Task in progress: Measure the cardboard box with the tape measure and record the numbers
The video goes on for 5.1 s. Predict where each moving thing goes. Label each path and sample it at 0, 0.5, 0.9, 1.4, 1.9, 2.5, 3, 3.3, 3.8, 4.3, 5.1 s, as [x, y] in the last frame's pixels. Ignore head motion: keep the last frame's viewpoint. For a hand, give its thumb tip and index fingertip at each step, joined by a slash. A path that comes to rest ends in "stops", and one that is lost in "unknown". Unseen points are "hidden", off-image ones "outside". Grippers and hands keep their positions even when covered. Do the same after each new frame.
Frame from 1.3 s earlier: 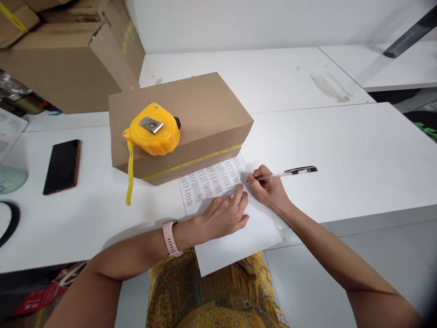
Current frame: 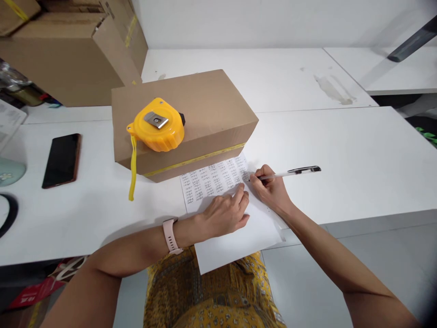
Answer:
right hand: [249, 176]/[258, 181] [249, 176]/[259, 182] [251, 175]/[260, 181] [250, 176]/[260, 181] [251, 177]/[261, 182] [252, 176]/[261, 181] [253, 177]/[261, 181] [253, 177]/[261, 180] [254, 176]/[262, 180] [254, 176]/[263, 180] [282, 166]/[273, 155]

